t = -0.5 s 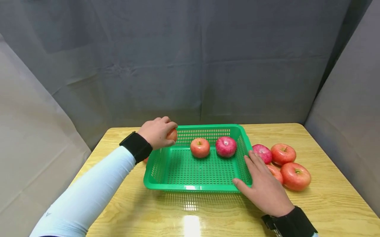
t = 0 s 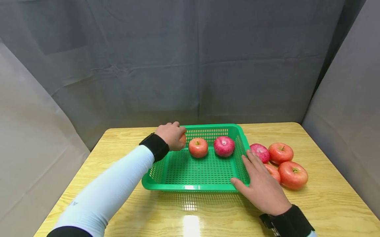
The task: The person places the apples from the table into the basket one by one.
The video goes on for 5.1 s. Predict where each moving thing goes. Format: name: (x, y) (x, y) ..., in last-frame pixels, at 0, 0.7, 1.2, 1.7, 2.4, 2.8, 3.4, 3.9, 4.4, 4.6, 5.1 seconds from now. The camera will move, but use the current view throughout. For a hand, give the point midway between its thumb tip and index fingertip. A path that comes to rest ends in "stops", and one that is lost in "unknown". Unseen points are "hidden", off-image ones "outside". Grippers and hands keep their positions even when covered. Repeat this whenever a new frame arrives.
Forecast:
orange-red apple: (178, 140) (177, 146) (176, 148) stops
left hand: (189, 138) (189, 144) (187, 146) (187, 144) (185, 139) (178, 136) (165, 134) (157, 137) (160, 147) stops

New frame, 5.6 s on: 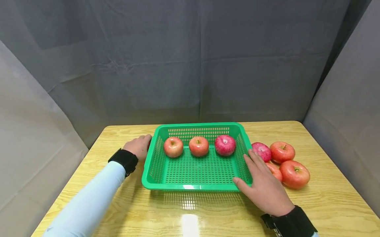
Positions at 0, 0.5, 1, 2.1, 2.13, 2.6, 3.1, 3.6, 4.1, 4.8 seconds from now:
dark pink-red apple: (142, 142) (140, 138) (145, 132) (186, 149) (186, 149) (187, 154) (187, 159) stops
left hand: (159, 146) (151, 136) (157, 130) (197, 147) (197, 148) (198, 154) (197, 158) (197, 153) (184, 146) (167, 161)

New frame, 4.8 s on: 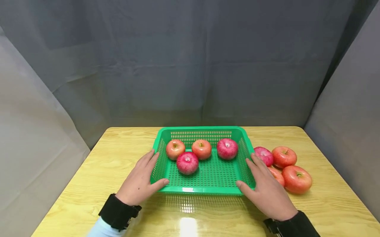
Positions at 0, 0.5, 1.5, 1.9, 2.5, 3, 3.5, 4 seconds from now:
dark pink-red apple: (262, 157) (262, 157) (262, 157) (262, 157) (261, 155) (260, 154) (263, 146) (264, 138)

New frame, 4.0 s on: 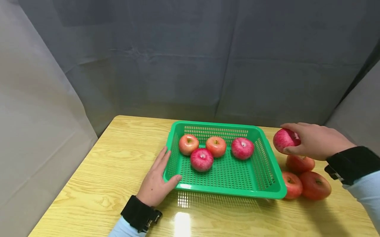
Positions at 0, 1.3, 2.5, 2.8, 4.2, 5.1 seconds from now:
dark pink-red apple: (286, 141) (252, 149) (233, 159) (232, 161) stops
right hand: (283, 140) (253, 150) (233, 159) (232, 160) (231, 159) (242, 156)

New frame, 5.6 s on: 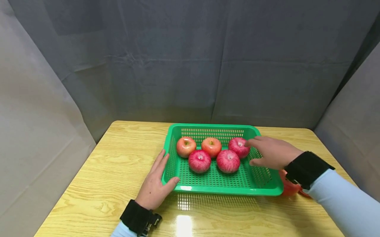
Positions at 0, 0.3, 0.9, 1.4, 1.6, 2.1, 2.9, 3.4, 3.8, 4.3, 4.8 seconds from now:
orange-red apple: (288, 184) (288, 184) (288, 184) (288, 184) (288, 184) (288, 184) (288, 184) (285, 180) (284, 179) (285, 176) (284, 171)
right hand: (251, 155) (254, 153) (272, 150) (277, 165) (278, 169) (276, 173) (273, 177) (270, 171) (268, 171) (272, 174) (277, 166)

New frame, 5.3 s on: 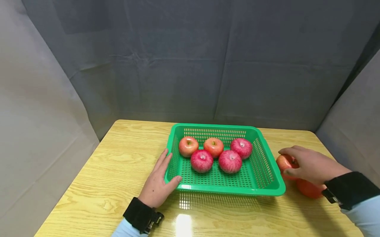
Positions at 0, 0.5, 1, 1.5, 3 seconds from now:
orange-red apple: (289, 167) (287, 156) (265, 152) (237, 159) (189, 171)
right hand: (283, 162) (282, 154) (261, 153) (236, 161) (190, 172)

